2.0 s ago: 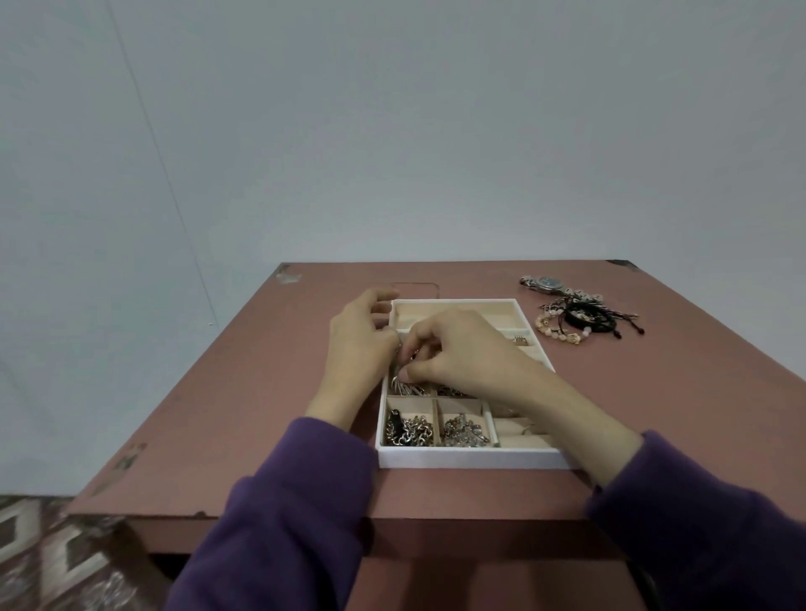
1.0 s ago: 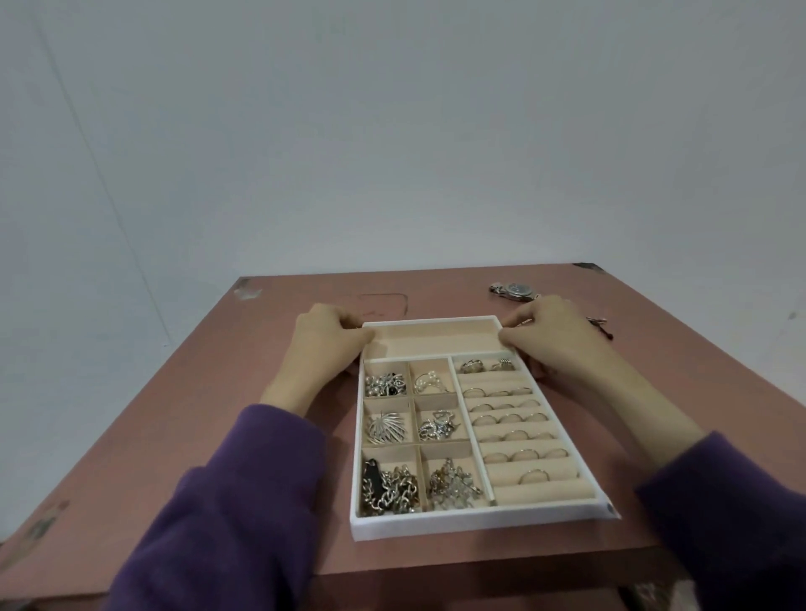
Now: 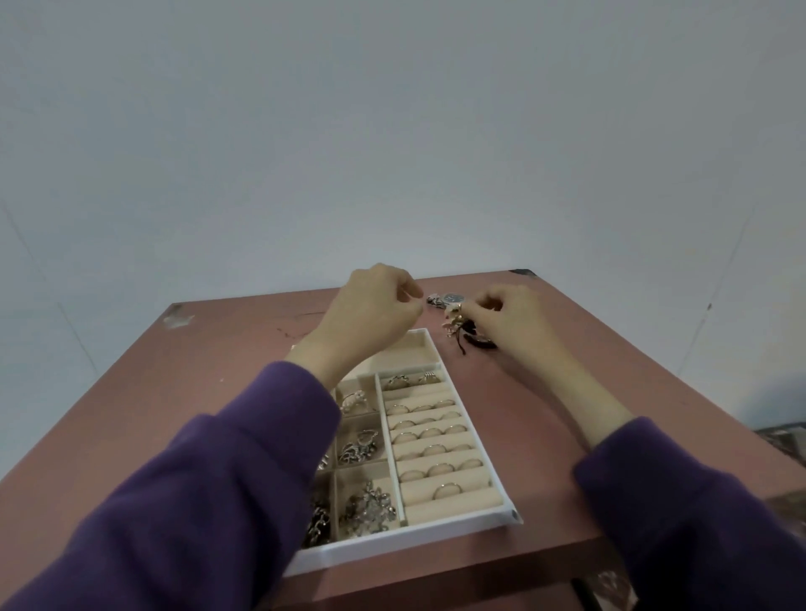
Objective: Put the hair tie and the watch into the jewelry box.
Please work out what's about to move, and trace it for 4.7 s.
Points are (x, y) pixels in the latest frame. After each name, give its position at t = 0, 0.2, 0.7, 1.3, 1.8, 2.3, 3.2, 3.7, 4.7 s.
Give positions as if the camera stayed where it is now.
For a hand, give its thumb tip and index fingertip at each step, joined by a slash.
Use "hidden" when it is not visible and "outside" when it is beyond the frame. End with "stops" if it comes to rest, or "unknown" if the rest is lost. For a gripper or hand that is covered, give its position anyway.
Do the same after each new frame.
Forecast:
peach bead bracelet: (456, 320) (472, 296) (512, 280) (460, 282) (367, 277) (342, 301) (336, 359) (320, 363) (316, 365)
thin black cord bracelet: (474, 337) (474, 337) (472, 338) (380, 297) (335, 365) (331, 369) stops
left hand: (416, 293)/(424, 290) (424, 299)/(437, 302) (478, 338)/(453, 320) (366, 285)/(362, 288) (320, 364)/(322, 362) (344, 347)/(340, 343) (279, 329)/(299, 326) (280, 328)/(300, 326) (474, 326)/(443, 317)
right hand: (457, 303)/(463, 321) (486, 274)/(477, 288) (521, 260)/(515, 269) (476, 256)/(469, 262) (383, 247)/(375, 253) (351, 273)/(346, 280) (346, 339)/(339, 344) (339, 352)/(330, 350) (503, 297)/(496, 299)

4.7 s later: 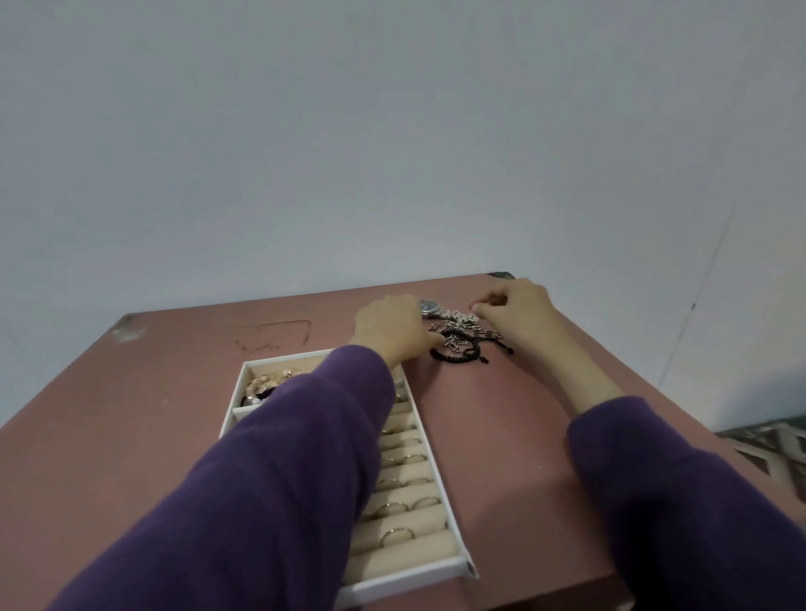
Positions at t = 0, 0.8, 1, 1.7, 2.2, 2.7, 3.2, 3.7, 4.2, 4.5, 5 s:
black beaded bracelet: (455, 348) (345, 320) (280, 356) (285, 384) (292, 384) (288, 385) stops
silver chain necklace: (466, 334) (466, 334) (466, 334) (466, 334) (452, 332) (440, 330) (442, 334) (439, 304) (410, 283) (410, 249) (387, 255)
left hand: (444, 336)/(413, 326) (333, 292)/(330, 301) (267, 332)/(263, 341) (284, 369)/(260, 377) (291, 389)/(308, 374) (388, 324)/(395, 329) (408, 334)/(415, 340) (385, 299)/(390, 299) (400, 313)/(393, 298) (436, 323)/(429, 325) (369, 187)/(377, 193)
right hand: (475, 305)/(468, 307) (430, 309)/(413, 311) (396, 319)/(380, 321) (395, 329)/(381, 332) (409, 325)/(395, 329) (433, 338)/(439, 330) (449, 316)/(453, 320) (436, 237)/(429, 226) (409, 174)/(400, 155) (437, 113)/(428, 86) (483, 246)/(469, 228)

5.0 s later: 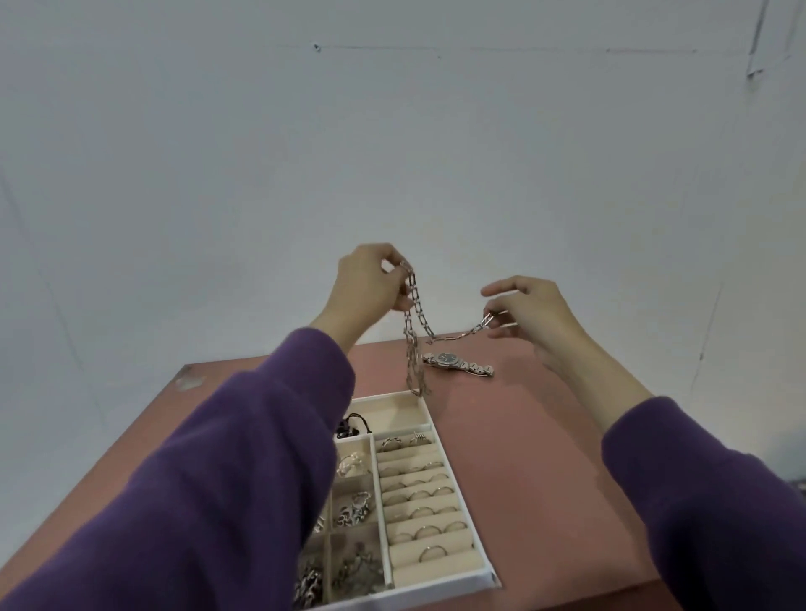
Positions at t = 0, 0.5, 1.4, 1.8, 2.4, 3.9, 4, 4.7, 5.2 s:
silver chain necklace: (418, 321) (362, 317) (359, 361) (372, 354) (381, 354) (370, 359) (370, 360) (379, 367) (372, 362)
left hand: (403, 267)/(408, 272) (375, 221)/(368, 227) (351, 297)/(351, 281) (360, 350)/(359, 340) (383, 345)/(378, 339) (360, 314)/(364, 318) (358, 314)/(365, 318) (344, 308)/(350, 321) (343, 333)/(349, 341)
right hand: (495, 311)/(482, 297) (387, 378)/(378, 360) (362, 297)/(364, 305) (366, 273)/(363, 282) (376, 277)/(373, 285) (360, 332)/(360, 341) (357, 331)/(359, 339) (370, 344)/(376, 349) (381, 286)/(362, 279)

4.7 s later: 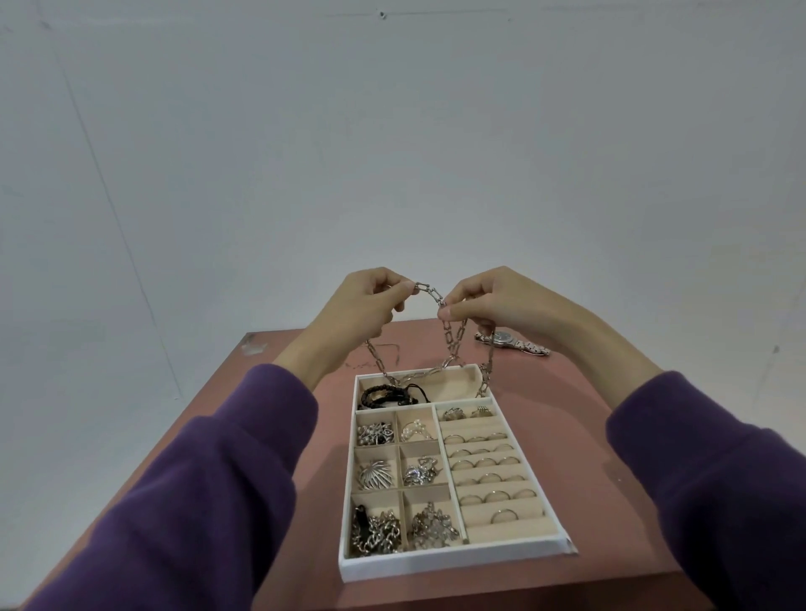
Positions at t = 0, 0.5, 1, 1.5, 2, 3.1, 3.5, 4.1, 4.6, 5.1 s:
silver chain necklace: (447, 338) (439, 332) (446, 323) (433, 334) (428, 370) (423, 391) stops
silver wristwatch: (505, 340) (505, 340) (505, 340) (505, 340) hidden (495, 338) (494, 332) (414, 302) (405, 329) (399, 325)
left hand: (413, 278)/(418, 292) (409, 304)/(414, 312) (428, 351)/(418, 367) (385, 345)/(398, 346) (354, 351)/(362, 339) (364, 348)/(370, 349) (365, 349)/(371, 350) (404, 310)/(423, 315) (367, 309)/(376, 309) (370, 305)/(379, 310)
right hand: (438, 315)/(442, 320) (451, 258)/(434, 250) (449, 237)/(427, 224) (438, 250)/(414, 242) (431, 324)/(410, 323) (494, 347)/(498, 346) (485, 327)/(489, 323) (409, 275)/(402, 261) (422, 329)/(401, 332) (402, 318)/(401, 339)

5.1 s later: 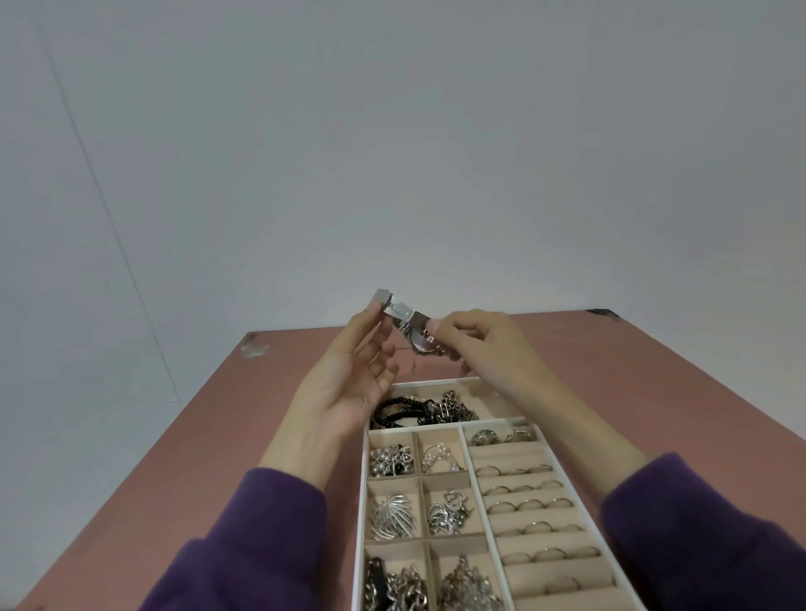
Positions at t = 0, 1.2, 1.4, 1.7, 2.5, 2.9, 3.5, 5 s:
silver wristwatch: (421, 330) (429, 337) (425, 336) (429, 339) (427, 359) (442, 342) (433, 333) (377, 389)
left hand: (387, 306)/(397, 312) (410, 320)/(410, 327) (422, 328)/(423, 324) (438, 341)/(422, 340) (434, 328)/(438, 349) (442, 326)/(446, 337) (423, 307)/(416, 313) (444, 375)/(434, 395)
right hand: (425, 321)/(423, 347) (434, 320)/(431, 332) (432, 323)/(422, 329) (432, 313)/(425, 337) (433, 331)/(435, 345) (448, 312)/(444, 324) (434, 353)/(422, 348) (497, 358)/(503, 350)

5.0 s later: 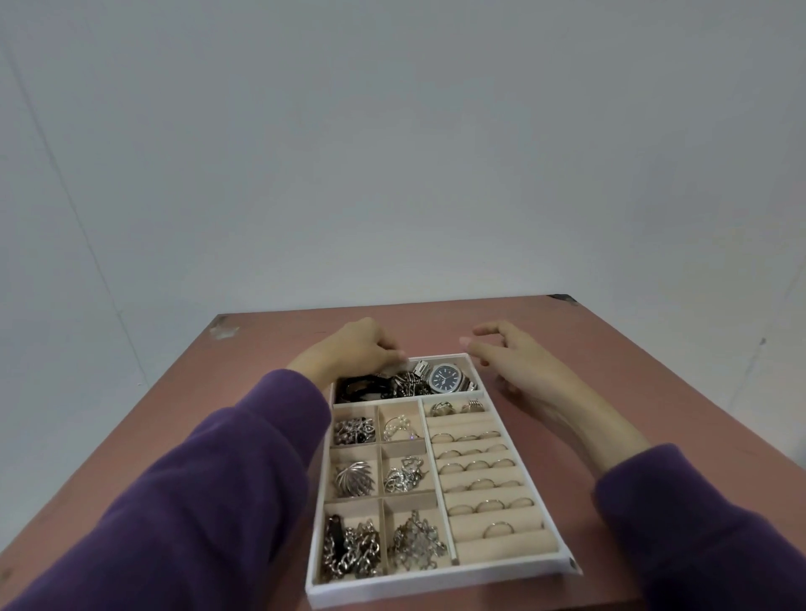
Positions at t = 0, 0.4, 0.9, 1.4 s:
white jewelry box: (431, 464) (417, 421) (414, 397) (412, 401)
left hand: (407, 353)/(398, 373) (350, 354)/(349, 365) (301, 385)/(318, 391) (319, 355)/(325, 370)
right hand: (456, 337)/(463, 330) (485, 319)/(486, 326) (510, 364)/(495, 370) (509, 367)/(484, 370)

